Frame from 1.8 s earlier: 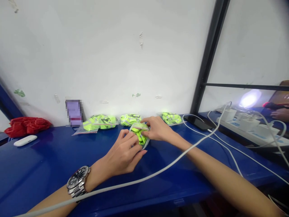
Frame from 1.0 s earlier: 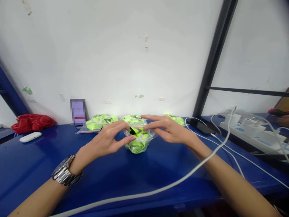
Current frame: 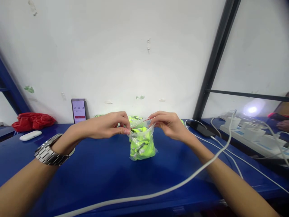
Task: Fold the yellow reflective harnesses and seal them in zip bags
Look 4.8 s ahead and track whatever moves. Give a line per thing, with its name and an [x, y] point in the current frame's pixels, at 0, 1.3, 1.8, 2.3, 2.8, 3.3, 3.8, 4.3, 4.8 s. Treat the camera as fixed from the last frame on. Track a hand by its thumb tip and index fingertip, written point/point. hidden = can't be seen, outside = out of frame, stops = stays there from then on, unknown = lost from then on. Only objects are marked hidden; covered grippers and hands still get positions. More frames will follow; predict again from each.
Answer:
clear zip bag with folded yellow harness: [142, 142] [142, 133] [138, 132] stops
left hand: [130, 131]/[130, 134] [135, 115]/[127, 123] [132, 115]/[135, 116] unknown
right hand: [157, 123]/[150, 127] [152, 122]/[150, 121] [153, 125]/[151, 124] [152, 124]/[151, 122] [153, 122]/[152, 119] [153, 123]/[156, 123] [154, 120]/[156, 120] [154, 122]/[154, 121] [152, 121]/[153, 120]

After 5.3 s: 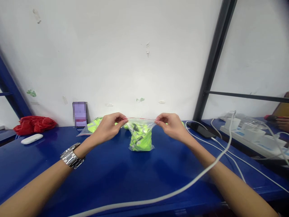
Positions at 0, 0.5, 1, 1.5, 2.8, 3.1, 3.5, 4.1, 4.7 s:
left hand: [129, 121]/[126, 122] [128, 122]/[127, 124] [131, 123]/[132, 122] [128, 122]/[128, 124] [128, 123]/[129, 125] [128, 123]/[129, 125] [129, 124]/[129, 126] [130, 124]/[130, 125] [135, 126]/[136, 127]
right hand: [156, 122]/[156, 123] [157, 122]/[157, 124] [157, 124]/[156, 124] [154, 123]/[154, 124] [154, 123]/[153, 124] [154, 123]/[153, 124] [154, 123]/[154, 125] [154, 124]/[154, 125] [152, 127]/[151, 128]

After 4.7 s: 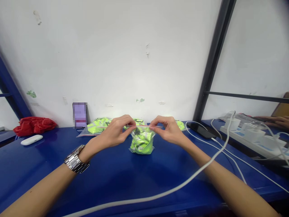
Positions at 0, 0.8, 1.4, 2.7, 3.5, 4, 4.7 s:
left hand: [135, 127]/[136, 128] [144, 127]/[144, 129] [143, 127]/[142, 131] [135, 127]/[142, 132] [138, 129]/[141, 133] [137, 129]/[137, 130] [138, 131]/[138, 131]
right hand: [152, 128]/[151, 129] [150, 128]/[149, 129] [151, 128]/[150, 130] [158, 129]/[155, 133] [148, 130]/[147, 133] [152, 130]/[151, 131] [151, 129]/[150, 131]

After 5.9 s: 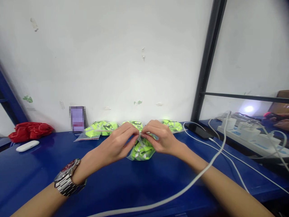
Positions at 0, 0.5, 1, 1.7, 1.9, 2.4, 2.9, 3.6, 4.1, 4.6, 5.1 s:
left hand: [136, 137]/[140, 137] [135, 135]/[138, 135] [137, 137]/[140, 137] [135, 136]/[137, 138] [135, 137]/[137, 138] [135, 137]/[137, 138] [135, 136]/[137, 135] [134, 135]/[137, 136] [129, 132]/[131, 133] [138, 133]/[136, 137] [139, 134]/[139, 137]

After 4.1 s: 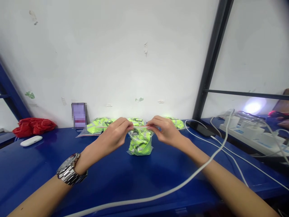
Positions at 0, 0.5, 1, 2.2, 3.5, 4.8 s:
left hand: [131, 128]/[133, 129] [139, 129]/[137, 133] [141, 130]/[141, 133] [139, 130]/[140, 134] [132, 126]/[131, 130] [134, 128]/[133, 132]

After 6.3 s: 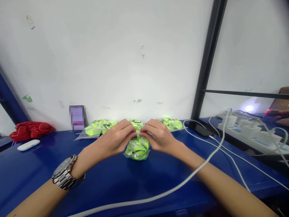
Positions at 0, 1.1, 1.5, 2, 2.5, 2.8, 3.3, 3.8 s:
clear zip bag with folded yellow harness: [137, 147] [138, 148] [138, 147] [138, 147] [137, 147] [138, 146] [138, 147] [154, 124]
left hand: [134, 135]/[135, 136] [136, 137]/[138, 138] [135, 136]/[137, 139] [133, 137]/[134, 138] [120, 132]/[126, 138] [123, 132]/[126, 138] [126, 136]/[130, 132] [127, 143]/[130, 139]
right hand: [142, 133]/[141, 134] [143, 134]/[142, 137] [143, 134]/[142, 135] [146, 134]/[144, 137] [145, 135]/[143, 136] [151, 133]/[153, 137] [139, 151]/[135, 129] [160, 130]/[153, 128]

